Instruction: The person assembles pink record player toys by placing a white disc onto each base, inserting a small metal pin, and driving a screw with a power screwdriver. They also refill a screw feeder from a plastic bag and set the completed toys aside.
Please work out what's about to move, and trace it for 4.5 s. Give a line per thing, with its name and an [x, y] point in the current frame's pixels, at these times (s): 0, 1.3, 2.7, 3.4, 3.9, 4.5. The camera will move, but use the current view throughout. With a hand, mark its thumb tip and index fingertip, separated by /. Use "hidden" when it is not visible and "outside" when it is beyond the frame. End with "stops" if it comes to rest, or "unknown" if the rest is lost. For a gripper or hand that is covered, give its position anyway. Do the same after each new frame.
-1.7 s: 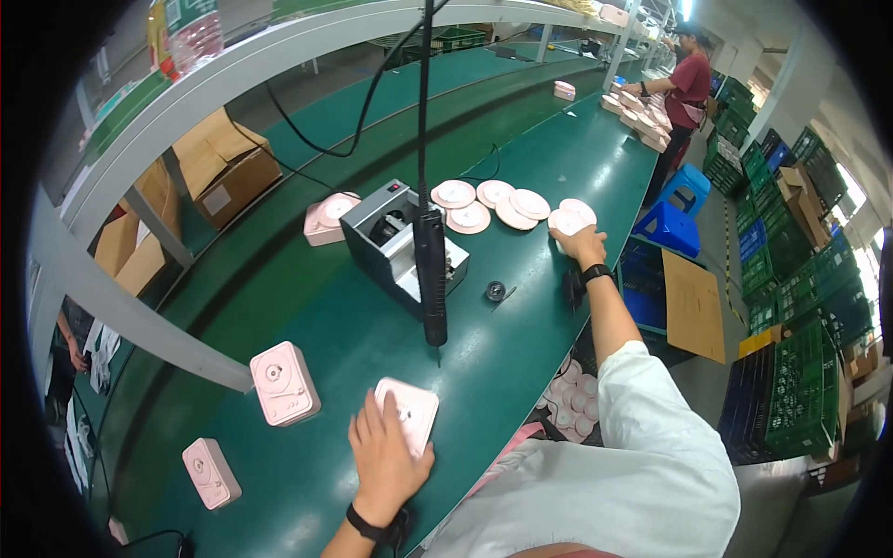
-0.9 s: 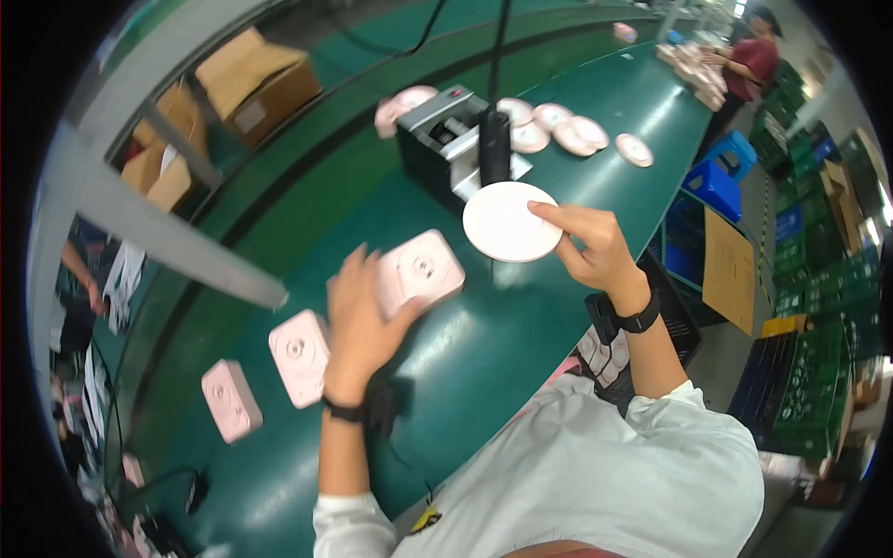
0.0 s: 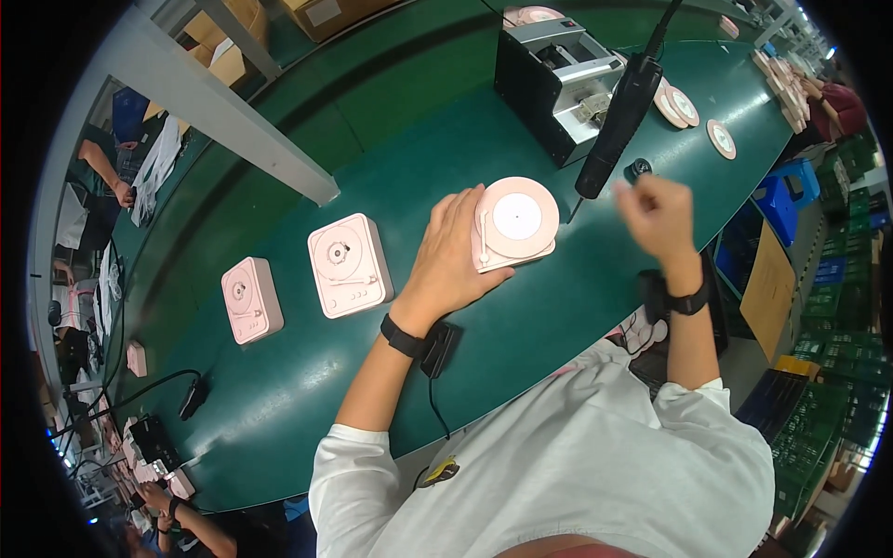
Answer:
pink record player base: [509, 237] [481, 212] [440, 165] stops
pink record player base: [349, 265] [349, 265] [346, 266] [547, 251] [529, 254] [529, 255]
pink and white disc: [518, 216] [515, 206] [455, 149] stops
pink and white disc: [721, 138] [720, 129] [729, 140] [582, 228] [543, 247] [541, 248]
left hand: [507, 272]/[481, 191] [546, 253]/[548, 178] [381, 244]/[330, 217] [554, 289]/[536, 197] [541, 285]/[512, 201] [536, 284]/[509, 206]
right hand: [613, 187]/[635, 200] [709, 132]/[724, 135] [743, 150]/[729, 156] [603, 200]/[591, 189] [561, 271]/[574, 217] [558, 280]/[570, 213]

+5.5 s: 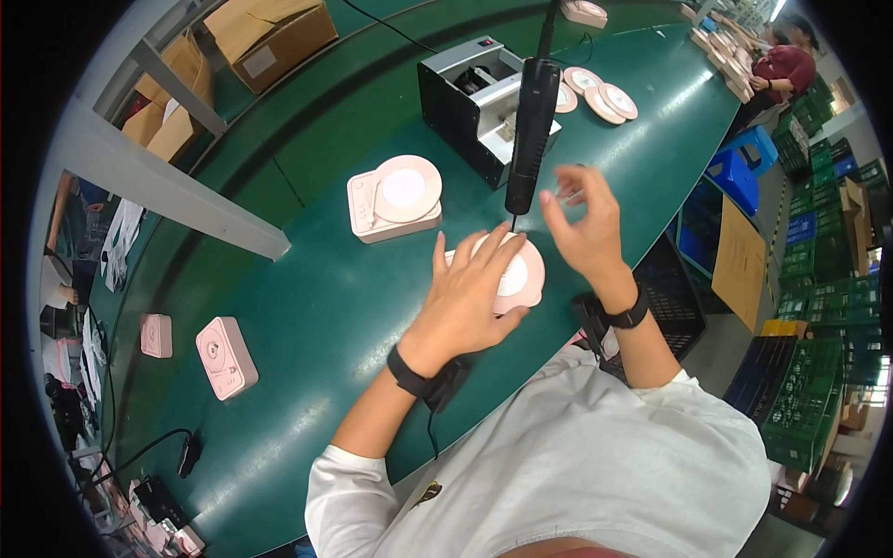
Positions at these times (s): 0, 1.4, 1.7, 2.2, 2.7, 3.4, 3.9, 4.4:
pink record player base: [393, 205] [444, 215] [448, 221] [443, 226] [426, 220] [393, 209] [338, 136] [338, 136]
pink record player base: [491, 278] [491, 297] [491, 297] [491, 297] [491, 297] [491, 297] [497, 288] [481, 260]
pink and white disc: [406, 187] [454, 202] [453, 210] [449, 214] [432, 208] [400, 197] [341, 124] [341, 124]
pink and white disc: [508, 272] [509, 286] [509, 286] [509, 286] [509, 286] [509, 286] [512, 281] [496, 253]
black power screwdriver: [532, 135] [598, 51] [598, 90] [508, 103] [488, 109] [567, 85] [605, 64] [587, 162]
left hand: [520, 317]/[513, 233] [475, 237]/[444, 182] [469, 241]/[439, 188] [472, 245]/[439, 189] unknown
right hand: [541, 197]/[555, 172] [555, 44]/[564, 57] [556, 75]/[564, 80] [441, 119]/[455, 121] [425, 134]/[439, 130] [499, 89]/[511, 92] [563, 57]/[569, 66] [526, 182]/[537, 166]

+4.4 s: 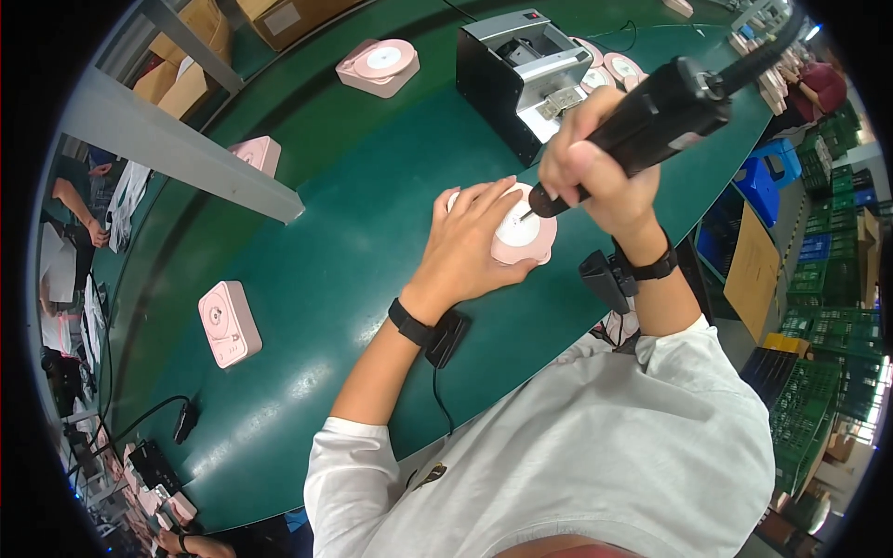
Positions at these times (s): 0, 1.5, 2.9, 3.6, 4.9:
pink record player base: [502, 229] [499, 225] [452, 49] stops
pink record player base: [255, 156] [255, 156] [341, 81] [499, 270] [487, 282]
pink and white disc: [519, 223] [509, 215] [442, 48] [442, 48] hidden
pink and white disc: [627, 70] [627, 70] [655, 89] [622, 246] [504, 269]
black power screwdriver: [635, 134] [673, 123] [607, 127] stops
left hand: [526, 263]/[521, 193] [495, 260]/[481, 187] [362, 81]/[303, 59] [483, 311]/[460, 214] [261, 289]/[209, 283]
right hand: [572, 143]/[585, 128] [629, 120]/[635, 113] [654, 105]/[669, 96] [658, 217]/[645, 205] [652, 165]/[669, 171]

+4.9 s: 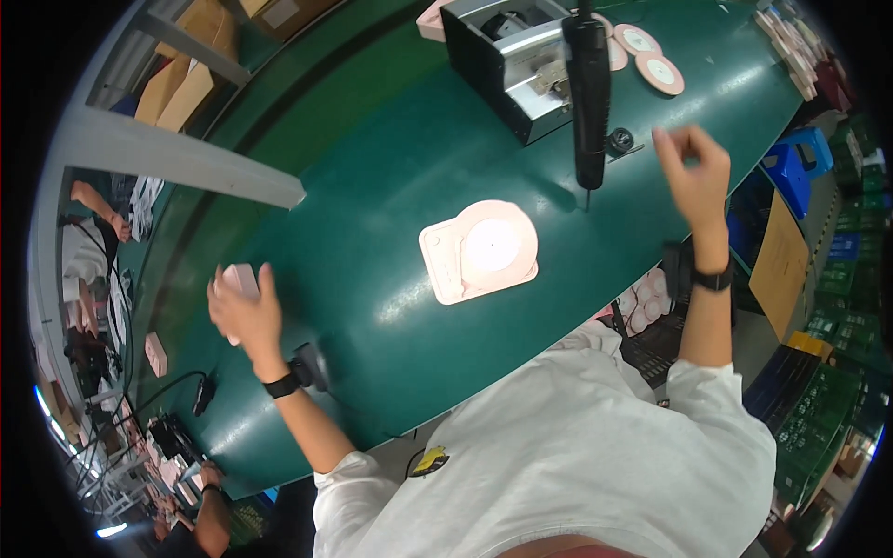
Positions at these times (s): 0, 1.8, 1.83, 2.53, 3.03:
pink record player base: [240, 296] [404, 200] [406, 197] [408, 177] [434, 182]
pink and white disc: [660, 73] [423, 182] [423, 180] [415, 169] [446, 171]
black power screwdriver: [587, 100] [587, 100] [583, 99] [676, 61] [619, 8]
left hand: [268, 273]/[221, 271] [440, 224]/[404, 152] [443, 222]/[409, 151] [432, 204]/[407, 133] [473, 211]/[444, 145]
right hand: [643, 136]/[665, 141] [485, 167]/[488, 104] [497, 150]/[511, 87] [635, 36]/[631, 46] [553, 7]/[563, 17]

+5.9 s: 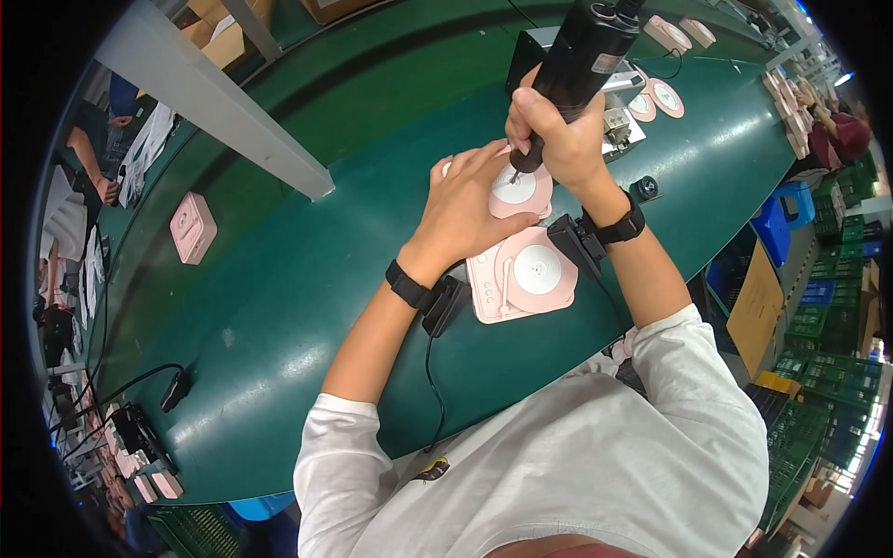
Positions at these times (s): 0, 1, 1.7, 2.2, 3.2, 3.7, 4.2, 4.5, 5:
pink record player base: [502, 188] [510, 32] stops
pink record player base: [518, 278] [534, 264] [519, 213] [508, 222] [528, 228] [490, 65] stops
pink record player base: [193, 227] [193, 227] [193, 227] [193, 227] [193, 227] [193, 227] [323, 109] [324, 105] [447, 186]
pink and white disc: [537, 269] [541, 261] [531, 206] [528, 214] [538, 217] [400, 70] stops
pink and white disc: [515, 183] [635, 22] stops
pink and white disc: [640, 105] [640, 105] [640, 105] [640, 105] [640, 105] [640, 105] [624, 115] [617, 119] [723, 118]
black power screwdriver: hidden [720, 82] [670, 121] [610, 135] [643, 153] [651, 154] [636, 146] stops
left hand: [529, 221]/[511, 156] [543, 302]/[537, 219] [544, 246]/[521, 173] [542, 255]/[520, 182] [538, 261]/[526, 182] [379, 122]/[332, 104] [362, 118]/[310, 114] [354, 115]/[311, 115] [439, 230]/[418, 185]

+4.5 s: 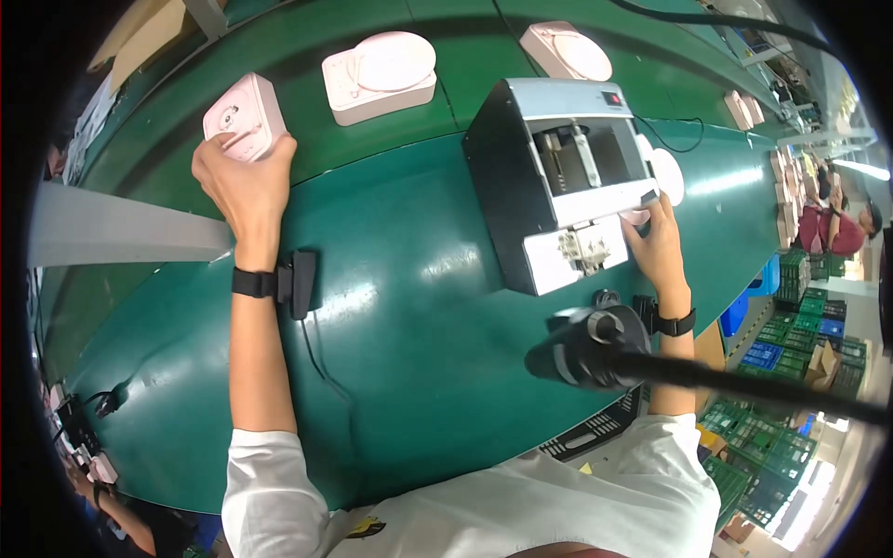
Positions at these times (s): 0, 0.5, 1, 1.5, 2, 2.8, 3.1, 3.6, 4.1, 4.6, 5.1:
pink record player base: [244, 121] [382, 457] [420, 521] [411, 497] [428, 509] [440, 557] outside outside [425, 507] [411, 497] [393, 486]
pink and white disc: [638, 209] [773, 299] [459, 366] [447, 387] [455, 406] [443, 403] [451, 405] [451, 412] [445, 407] [435, 418] [425, 418]
black power screwdriver: [589, 352] [589, 352] [589, 352] [589, 352] [589, 352] [662, 282] [717, 305] [767, 220] [763, 301] [643, 304] [615, 305]
left hand: [284, 138]/[228, 132] [368, 362]/[339, 319] [410, 428]/[389, 355] [411, 432]/[395, 358] [433, 439]/[427, 369] [435, 440]/[483, 384] [434, 439]/[470, 370] [449, 448]/[494, 381] [432, 435]/[471, 363] [429, 449]/[447, 369] [420, 442]/[436, 374]
right hand: [623, 219]/[640, 198] [789, 327]/[779, 309] [503, 368]/[508, 326] [456, 432]/[486, 341] [609, 376]/[676, 382] [665, 353]/[659, 351] [729, 378]/[713, 371] [798, 274]/[782, 270] [757, 476]/[737, 442] outside/[488, 521] [418, 521]/[447, 492]

